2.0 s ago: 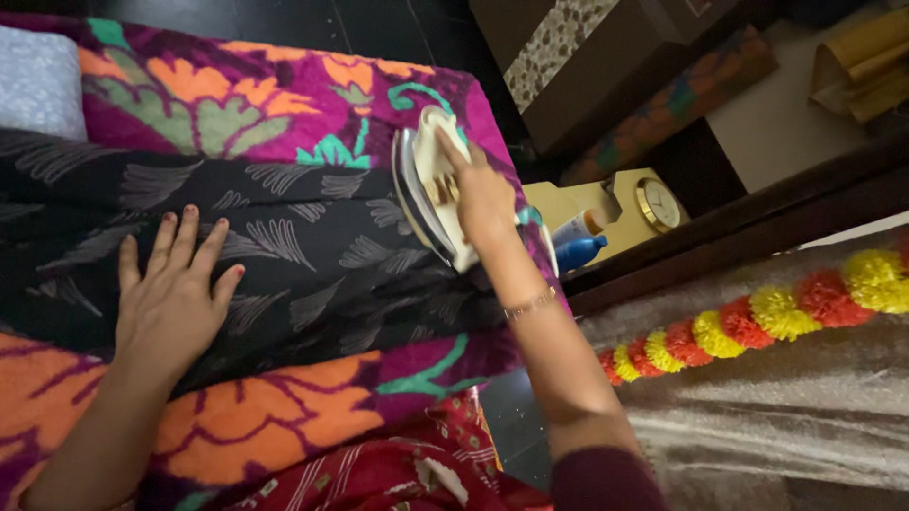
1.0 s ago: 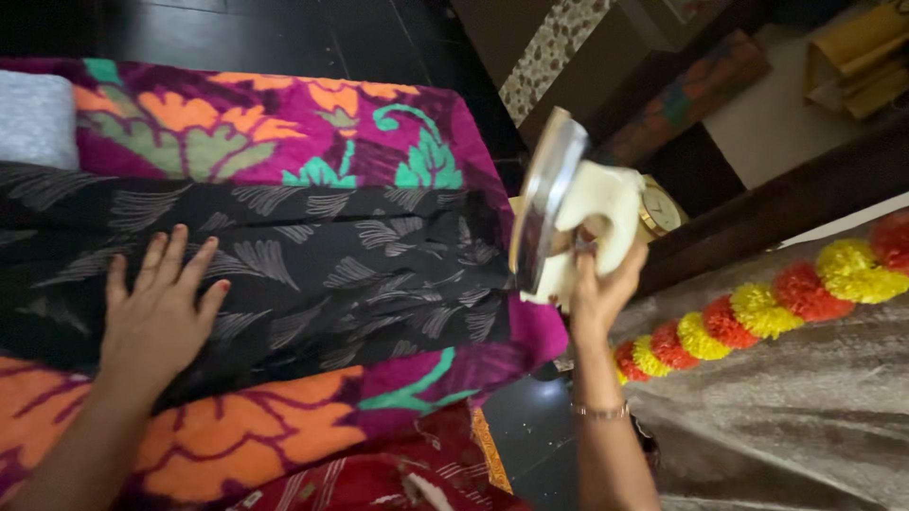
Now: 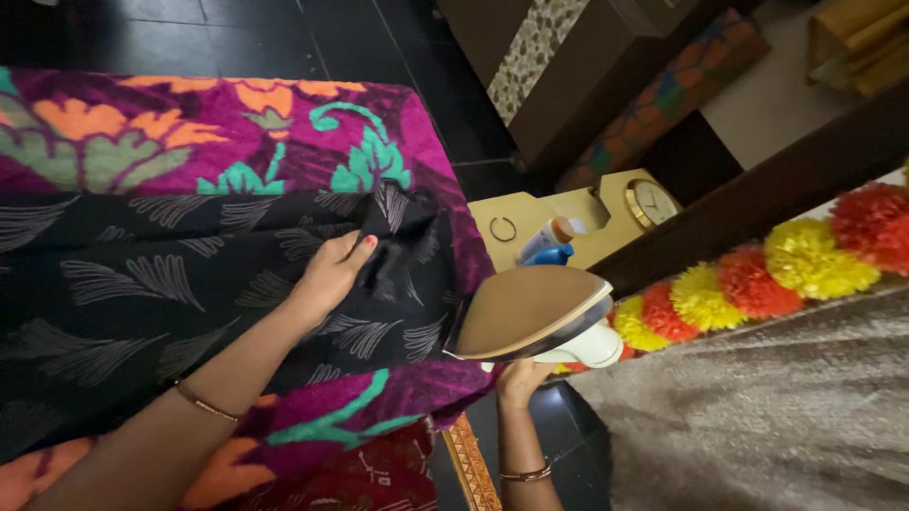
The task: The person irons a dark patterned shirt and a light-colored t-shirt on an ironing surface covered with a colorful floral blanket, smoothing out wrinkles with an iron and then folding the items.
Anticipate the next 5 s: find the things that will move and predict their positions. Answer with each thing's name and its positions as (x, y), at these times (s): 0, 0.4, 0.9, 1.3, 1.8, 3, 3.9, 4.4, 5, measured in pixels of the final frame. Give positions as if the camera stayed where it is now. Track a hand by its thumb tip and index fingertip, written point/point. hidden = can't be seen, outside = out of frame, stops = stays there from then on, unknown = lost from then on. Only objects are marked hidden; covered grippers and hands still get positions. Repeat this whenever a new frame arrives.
cream electric iron: (537, 318) (535, 319) (532, 320) (533, 321) (530, 320) (529, 319) (529, 317) (540, 308) (468, 291)
black leaf-patterned garment: (213, 298) (213, 298) (212, 296) (209, 296) (206, 294) (206, 301) (201, 296) (175, 292) (138, 291)
left hand: (373, 241)/(374, 253) (380, 245)/(381, 228) (403, 268)/(408, 251) (410, 299)/(420, 278) (395, 211)/(386, 183) (422, 315)/(433, 294) (407, 267)/(426, 254) (419, 310)/(421, 264) (202, 336)/(191, 280)
right hand: (532, 330)/(547, 317) (534, 329)/(541, 315) (527, 331)/(547, 314) (528, 331)/(540, 315) (527, 333)/(547, 318) (526, 332)/(535, 317) (525, 329)/(538, 314) (528, 323)/(549, 306) (502, 325)/(506, 305)

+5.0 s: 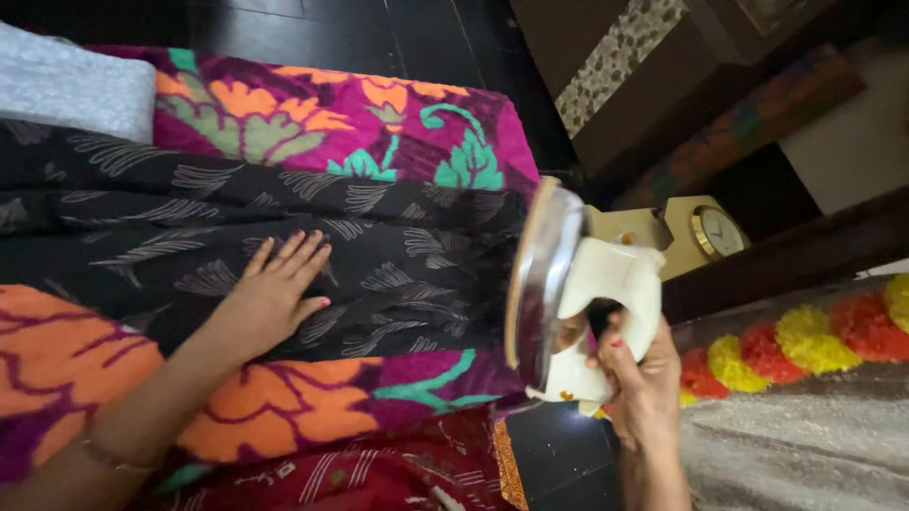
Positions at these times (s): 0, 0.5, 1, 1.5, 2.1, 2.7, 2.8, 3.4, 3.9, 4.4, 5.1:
cream electric iron: (575, 298) (436, 300) (395, 291) (299, 292) (222, 304) (245, 322) (253, 321) (240, 319) (198, 297) (209, 294) (215, 295)
black leaf-patterned garment: (256, 244) (256, 244) (256, 244) (256, 244) (256, 244) (249, 260) (250, 260) (227, 252) (210, 241) (183, 258) (196, 241)
left hand: (329, 299)/(328, 248) (341, 310)/(312, 241) (272, 283)/(256, 231) (188, 233)/(207, 218) (35, 198)/(100, 195) (21, 294)/outside (10, 299)/outside (8, 295)/outside outside (115, 271)/(92, 250) (70, 213)/(61, 211)
right hand: (607, 336)/(612, 317) (448, 289)/(450, 265) (416, 288)/(400, 236) (317, 281)/(289, 228) (239, 293)/(200, 239) (285, 311)/(228, 259) (292, 310)/(235, 258) (265, 312)/(215, 257) (232, 296)/(170, 243) (223, 284)/(186, 231) (236, 284)/(199, 229)

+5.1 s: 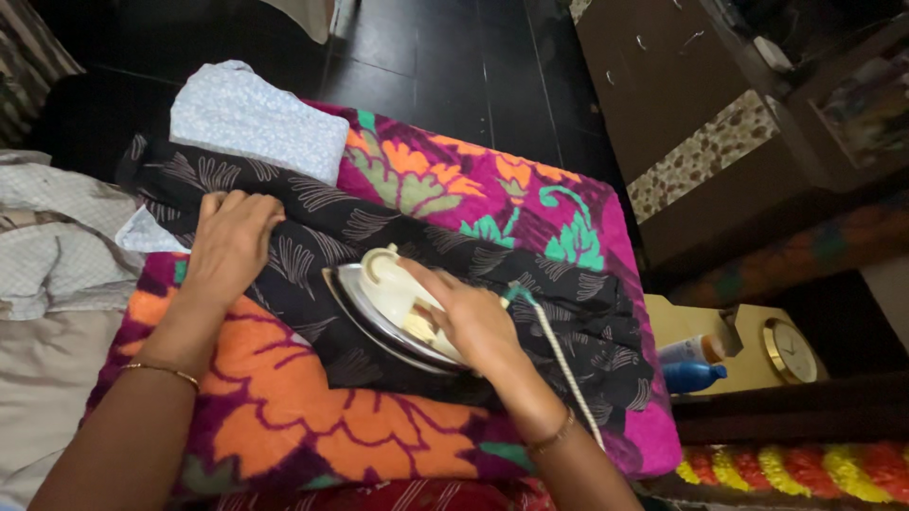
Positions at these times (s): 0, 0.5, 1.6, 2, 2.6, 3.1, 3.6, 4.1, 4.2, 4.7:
cream electric iron: (398, 312) (436, 331) (486, 318) (644, 385) (678, 402) (698, 418) (694, 407) (690, 412) (691, 408) (780, 430)
black leaf-patterned garment: (369, 258) (368, 262) (374, 268) (365, 263) (385, 262) (469, 285) (518, 302) (526, 310) (529, 309) (457, 299)
left hand: (285, 216)/(278, 213) (283, 219)/(259, 206) (273, 210)/(260, 201) (194, 265)/(196, 257) (217, 194)/(226, 187) (346, 187)/(324, 158) (570, 382)/(590, 323) (459, 281)/(436, 227) (461, 285)/(457, 229) (371, 277)/(374, 231)
right hand: (414, 305)/(401, 254) (469, 330)/(448, 272) (513, 310)/(513, 265) (665, 407)/(687, 386) (695, 419)/(711, 408) (721, 435)/(719, 402) (701, 408)/(727, 393) (704, 416)/(707, 392) (702, 418)/(711, 404) (790, 460)/(797, 466)

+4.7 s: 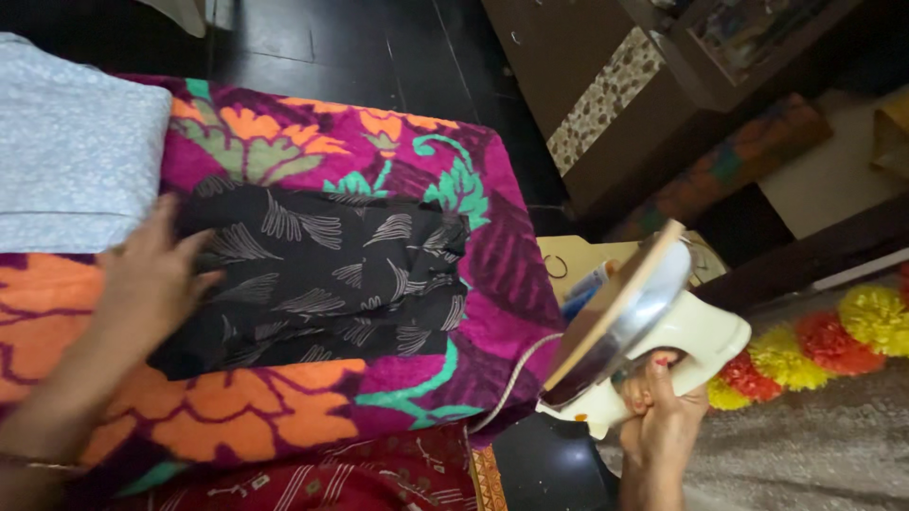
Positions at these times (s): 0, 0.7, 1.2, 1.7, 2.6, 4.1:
cream electric iron: (642, 334) (551, 327) (517, 326) (416, 292) (388, 315) (325, 253)
left hand: (219, 273)/(209, 224) (426, 266)/(431, 254) (402, 260)/(409, 241) (363, 302)/(356, 258) (349, 303)/(331, 261) (276, 263)/(265, 231)
right hand: (654, 359)/(659, 363) (579, 349)/(576, 338) (542, 331)/(533, 322) (431, 275)/(420, 257) (397, 301)/(389, 288) (324, 215)/(313, 213)

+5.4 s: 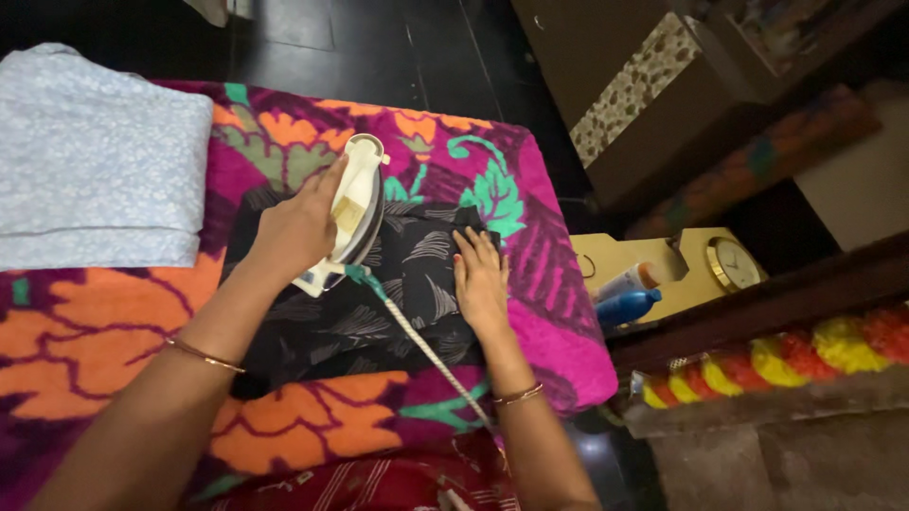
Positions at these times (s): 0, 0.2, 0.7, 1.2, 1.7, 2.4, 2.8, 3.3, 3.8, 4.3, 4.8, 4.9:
cream electric iron: (345, 216) (340, 247) (364, 236) (321, 291) (407, 260) (428, 307) (382, 303) (427, 258) (355, 272) (364, 245) (313, 245) (320, 227)
left hand: (328, 226)/(338, 154) (299, 260)/(336, 187) (354, 230)/(367, 179) (303, 294)/(328, 239) (391, 257)/(421, 211) (424, 304)/(456, 266) (357, 307)/(377, 253) (413, 252)/(435, 202) (333, 270)/(346, 218) (349, 235)/(362, 185) (288, 244)/(292, 188) (299, 224)/(305, 169)
right hand: (454, 256)/(456, 231) (455, 260)/(462, 231) (466, 258)/(473, 230) (470, 257)/(474, 230) (484, 253)/(489, 229) (505, 250)/(496, 230) (488, 251)/(486, 232) (482, 254)/(488, 233) (479, 258)/(484, 233) stops

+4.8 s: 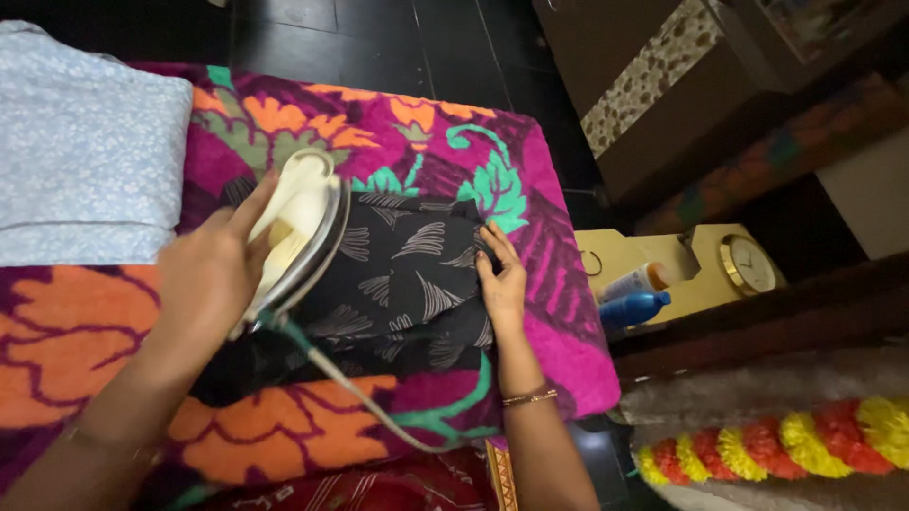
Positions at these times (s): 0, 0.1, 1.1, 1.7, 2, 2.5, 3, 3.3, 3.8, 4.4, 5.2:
cream electric iron: (295, 238) (305, 218) (298, 214) (368, 250) (364, 278) (403, 253) (395, 309) (422, 254) (408, 264) (415, 285) (361, 277)
left hand: (269, 237)/(272, 176) (282, 215)/(288, 155) (283, 210)/(289, 152) (349, 246)/(364, 189) (343, 280)/(356, 218) (384, 250)/(400, 193) (382, 318)/(397, 254) (436, 246)/(424, 181) (321, 247)/(317, 208) (307, 259)/(289, 213) (189, 219)/(210, 189)
right hand: (479, 256)/(483, 230) (478, 256)/(483, 229) (479, 257)/(485, 232) (480, 258)/(485, 232) (480, 259)/(484, 232) (483, 256)/(485, 230) (483, 256)/(484, 232) (489, 244)/(492, 223) (402, 278)/(414, 220) (457, 322)/(432, 268) (412, 286)/(376, 211)

